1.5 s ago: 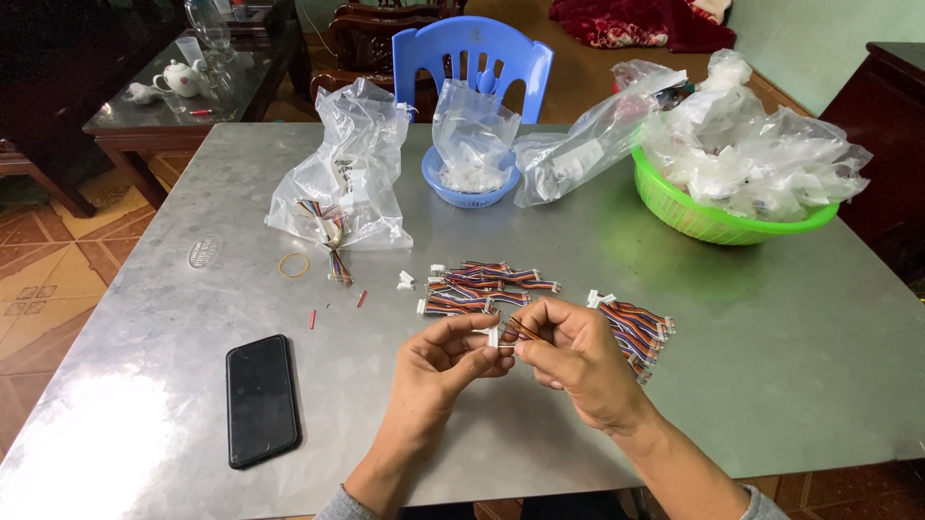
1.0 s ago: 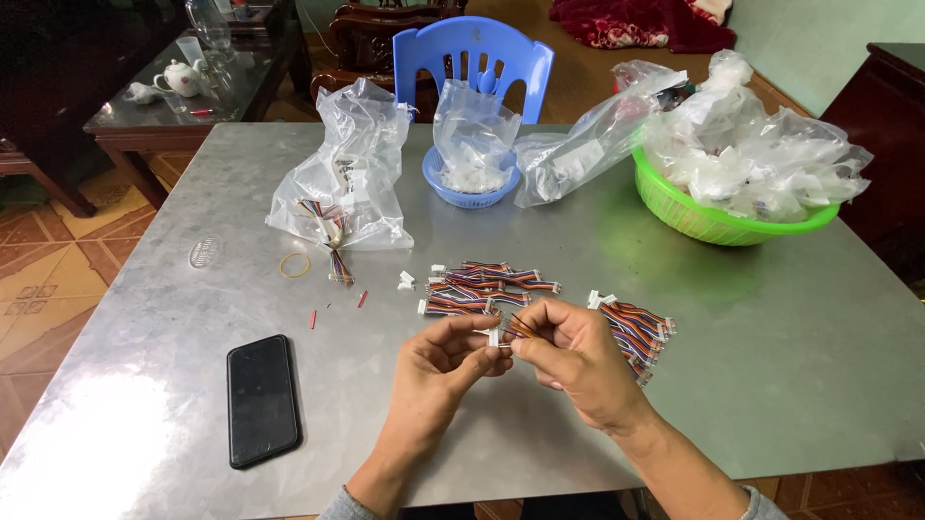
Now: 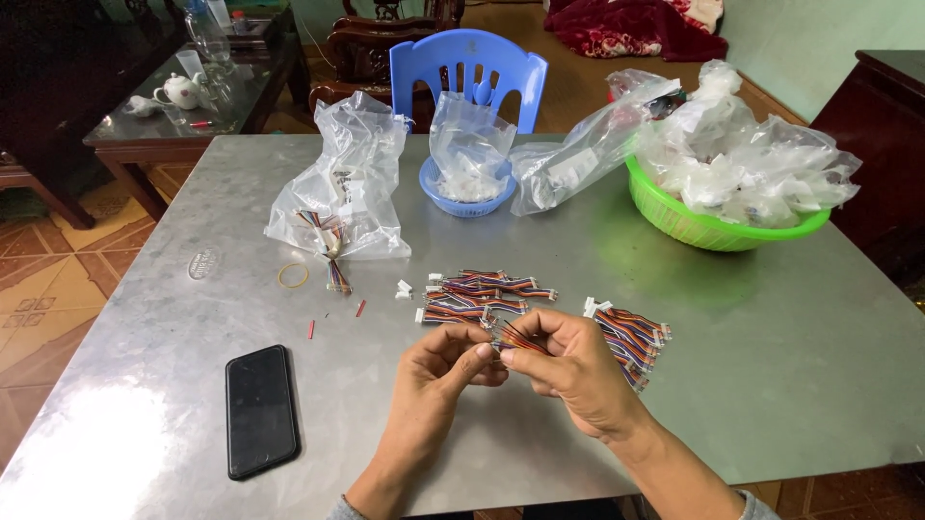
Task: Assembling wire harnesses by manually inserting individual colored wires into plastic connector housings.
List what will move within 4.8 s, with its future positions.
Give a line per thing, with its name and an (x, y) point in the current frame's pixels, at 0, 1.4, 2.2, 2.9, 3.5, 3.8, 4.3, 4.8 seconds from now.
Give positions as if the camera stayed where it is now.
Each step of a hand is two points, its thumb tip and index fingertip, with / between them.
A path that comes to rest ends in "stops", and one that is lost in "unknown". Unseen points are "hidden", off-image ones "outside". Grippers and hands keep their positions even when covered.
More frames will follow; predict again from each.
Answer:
right hand: (504, 354)/(509, 352) (508, 351)/(516, 354) (500, 358)/(507, 355) (515, 351)/(524, 352) (507, 349)/(515, 353) (503, 351)/(511, 354) (504, 353)/(514, 355) (515, 350)/(530, 356)

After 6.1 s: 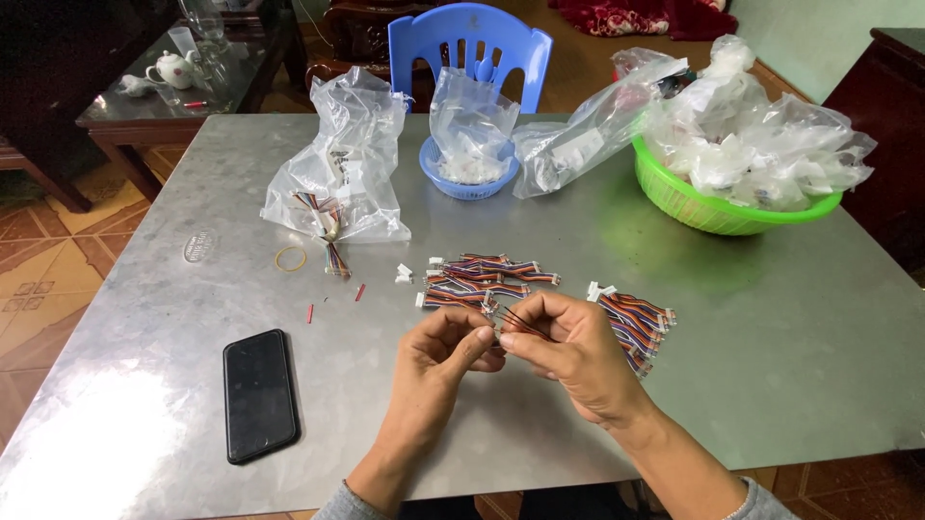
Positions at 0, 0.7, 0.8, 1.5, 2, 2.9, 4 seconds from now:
left hand: (492, 332)/(490, 335) (496, 343)/(495, 316) (497, 342)/(496, 316) (491, 335)/(492, 330) (495, 343)/(496, 324) (495, 341)/(497, 318) (492, 333)/(497, 327)
right hand: (503, 339)/(513, 341) (513, 336)/(532, 343) (512, 336)/(532, 343) (502, 339)/(513, 344) (515, 335)/(528, 339) (515, 335)/(531, 341) (507, 336)/(515, 340)

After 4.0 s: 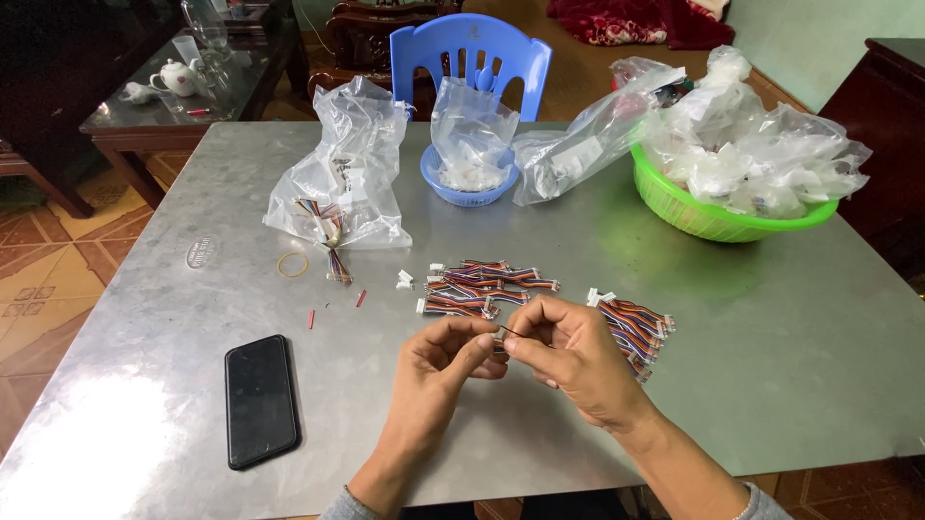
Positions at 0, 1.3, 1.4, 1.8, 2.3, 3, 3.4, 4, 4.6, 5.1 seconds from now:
white plastic connector housing: (494, 341) (491, 339) (492, 341) (493, 341) (491, 340) (492, 338) (487, 335) (481, 335) (562, 320) hidden
bundle of colored wires: (513, 338) (511, 339) (511, 340) (510, 343) (509, 346) (504, 344) (505, 341) (500, 334) (601, 343) hidden
left hand: (492, 339)/(497, 333) (493, 345)/(501, 329) (492, 345)/(500, 333) (492, 339)/(496, 338) (491, 342)/(497, 330) (491, 341)/(500, 329) (487, 343)/(493, 323) (477, 344)/(484, 322) (458, 352)/(455, 358) (469, 369)/(464, 338)
right hand: (507, 343)/(515, 346) (507, 341)/(514, 348) (506, 343)/(514, 349) (507, 343)/(515, 349) (514, 344)/(526, 353) (508, 339)/(513, 347) (502, 344)/(515, 348) (497, 338)/(506, 354) (578, 318)/(583, 328) (539, 294)/(528, 285)

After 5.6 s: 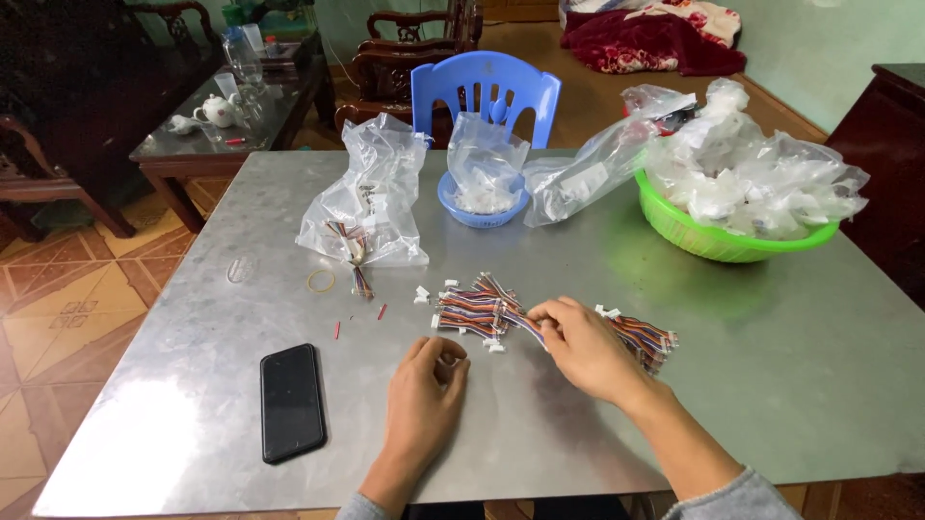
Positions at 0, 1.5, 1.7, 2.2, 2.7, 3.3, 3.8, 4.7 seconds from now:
white plastic connector housing: (496, 348) (496, 348) (496, 348) (496, 348) (496, 348) (487, 379) (483, 347) (488, 344)
bundle of colored wires: (528, 325) (514, 342) (513, 339) (505, 342) (527, 348) (544, 318) (542, 320) (525, 348)
left hand: (462, 367)/(462, 365) (517, 380)/(510, 395) (512, 375)/(507, 380) (501, 361)/(508, 371) (463, 362)/(475, 355) (483, 386)/(493, 375) (488, 357)/(485, 338) (488, 354)/(493, 330)
right hand: (548, 322)/(531, 326) (502, 353)/(513, 367) (506, 356)/(502, 349) (508, 352)/(526, 369) (520, 345)/(510, 344) (539, 337)/(533, 335) (529, 337)/(534, 343) (512, 359)/(507, 356)

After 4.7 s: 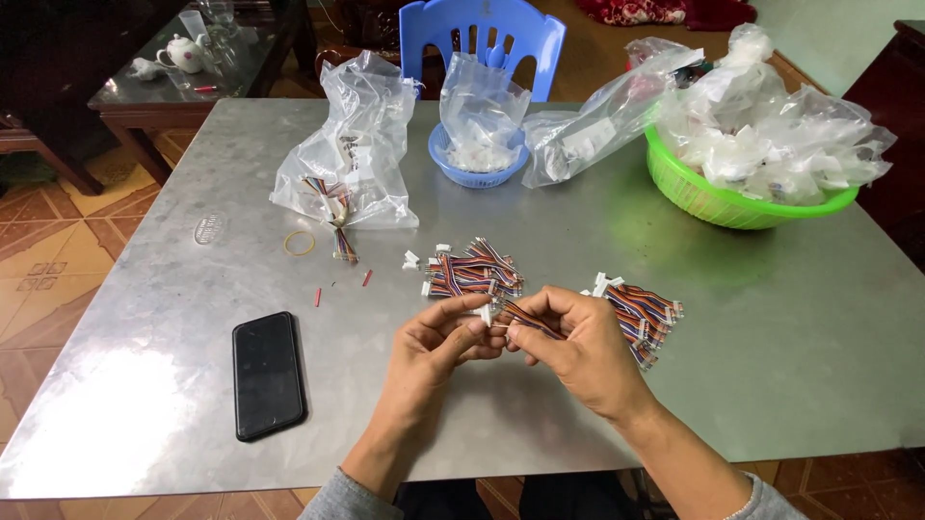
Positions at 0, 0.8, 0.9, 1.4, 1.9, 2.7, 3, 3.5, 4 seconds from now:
bundle of colored wires: (528, 319) (530, 325) (529, 326) (504, 326) (521, 319) stops
left hand: (483, 324)/(489, 297) (487, 329)/(491, 305) (487, 329)/(491, 305) (488, 330)/(488, 314) (490, 327)/(490, 328) (493, 333)/(497, 307) stops
right hand: (509, 329)/(504, 326) (505, 333)/(505, 334) (503, 334)/(503, 335) (496, 340)/(500, 346) (504, 334)/(512, 335) (514, 334)/(523, 338) (513, 334)/(524, 340) (514, 333)/(528, 340) (505, 331)/(513, 340)

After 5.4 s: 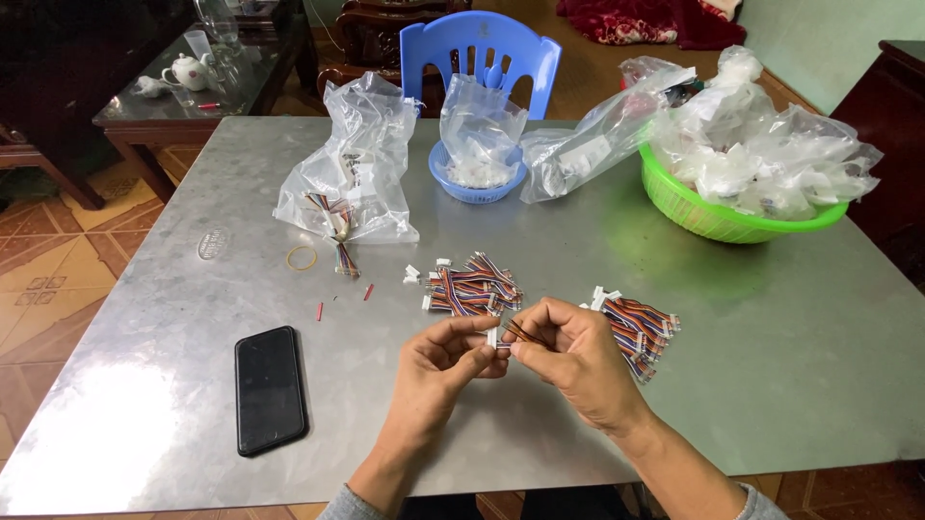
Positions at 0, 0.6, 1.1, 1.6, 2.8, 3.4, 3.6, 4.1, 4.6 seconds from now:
left hand: (492, 348)/(497, 322) (492, 343)/(493, 334) (493, 351)/(494, 325) (492, 348)/(495, 322) (492, 338)/(494, 342) (496, 352)/(499, 323) (494, 349)/(498, 322) (494, 349)/(498, 323) (490, 351)/(496, 330)

